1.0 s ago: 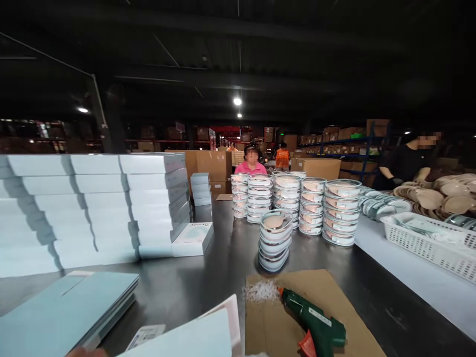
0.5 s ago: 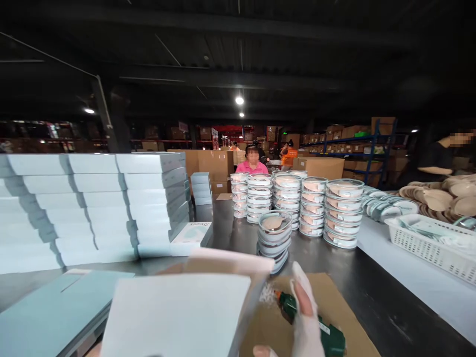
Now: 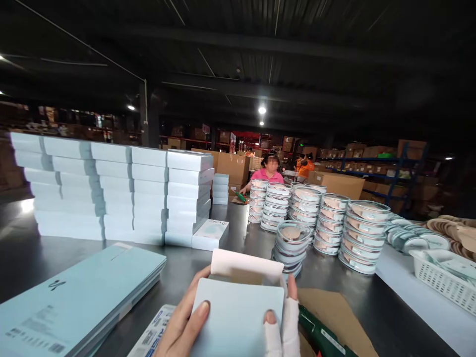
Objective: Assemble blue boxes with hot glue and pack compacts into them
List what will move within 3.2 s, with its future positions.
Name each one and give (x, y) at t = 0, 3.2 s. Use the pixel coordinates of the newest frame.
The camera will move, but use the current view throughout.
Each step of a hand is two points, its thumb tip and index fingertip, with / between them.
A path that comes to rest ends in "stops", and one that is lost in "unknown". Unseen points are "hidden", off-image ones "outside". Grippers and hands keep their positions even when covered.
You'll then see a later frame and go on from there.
light blue carton: (239, 312) outside
left hand: (207, 294)/(218, 290) outside
right hand: (271, 306)/(288, 276) (321, 337)/outside

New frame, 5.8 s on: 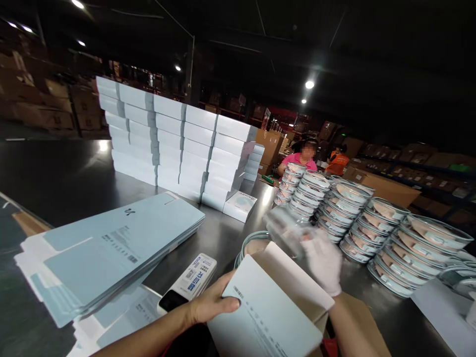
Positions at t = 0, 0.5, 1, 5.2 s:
light blue carton: (271, 307) (264, 329) (252, 326) (257, 309)
round compact in clear case: hidden (300, 294) (257, 302) hidden
left hand: (237, 303)/(259, 278) (226, 344)/(250, 280) (214, 315)/(236, 295) (235, 316)/(247, 305)

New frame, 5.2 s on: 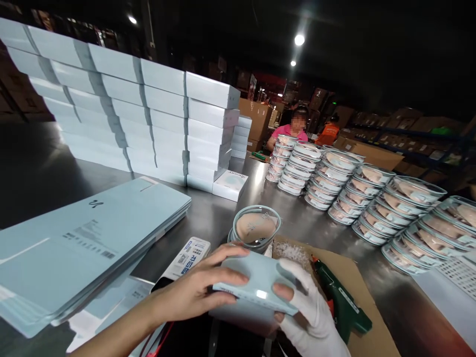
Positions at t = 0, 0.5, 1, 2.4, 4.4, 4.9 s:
light blue carton: (253, 288) (295, 210) (235, 168) (235, 176) stops
light blue carton: (89, 238) (89, 238) (103, 234) (228, 259) (251, 326) (250, 326)
left hand: (231, 295)/(242, 284) (209, 234)/(212, 210) (111, 197)/(94, 201) (202, 264)/(216, 245) outside/(248, 317) outside/(238, 311)
right hand: (283, 309)/(283, 281) (293, 239)/(298, 224) (231, 176)/(235, 171) (360, 293)/(385, 259) unknown

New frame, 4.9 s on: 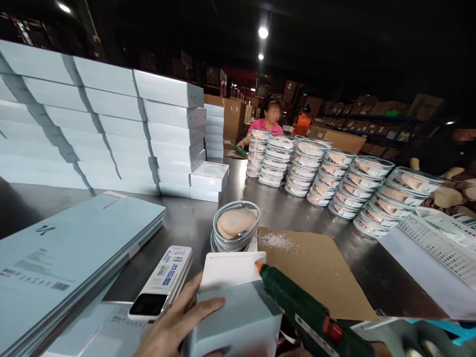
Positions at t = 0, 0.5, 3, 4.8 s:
light blue carton: (237, 312) (235, 321) (249, 286) (230, 271)
green hot glue gun: hidden (319, 280) (327, 296) (276, 269)
round compact in clear case: (237, 221) (237, 221) (286, 233) hidden
left hand: (215, 350)/(221, 302) outside/(210, 309) (223, 303)/(236, 250) (238, 273)/(240, 240)

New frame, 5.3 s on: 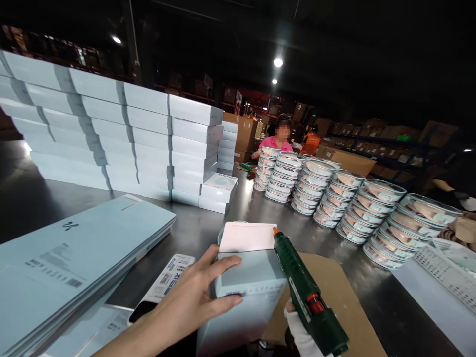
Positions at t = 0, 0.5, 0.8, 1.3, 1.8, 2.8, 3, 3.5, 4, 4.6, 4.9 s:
light blue carton: (242, 288) (240, 289) (239, 290) (240, 289) (230, 228) (222, 175) stops
light blue carton: (67, 258) (67, 258) (67, 258) (67, 258) (67, 258) (118, 255) (151, 283) (248, 298) (264, 288) (261, 277) (256, 290)
green hot glue gun: (293, 294) (308, 296) (318, 297) stops
left hand: (236, 295)/(240, 260) (217, 307)/(233, 270) (219, 304)/(232, 272) (219, 301)/(230, 289) (213, 266)/(215, 237) (98, 225)/(74, 219) (139, 255)/(128, 252) (228, 303)/(243, 243) (241, 271)/(253, 247) (237, 251)/(246, 248) (232, 286)/(236, 261)

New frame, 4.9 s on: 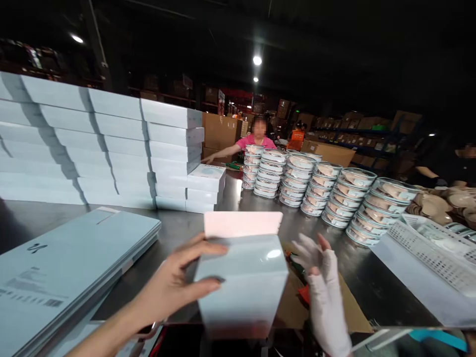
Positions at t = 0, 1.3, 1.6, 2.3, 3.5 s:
light blue carton: (242, 278) (227, 322) (225, 326) (226, 334) (213, 341)
green hot glue gun: (299, 273) hidden (292, 320) (313, 289) (304, 279)
left hand: (218, 277)/(222, 255) (215, 347)/(223, 311) (211, 342)/(213, 309) (196, 355)/(203, 318) outside/(202, 288)

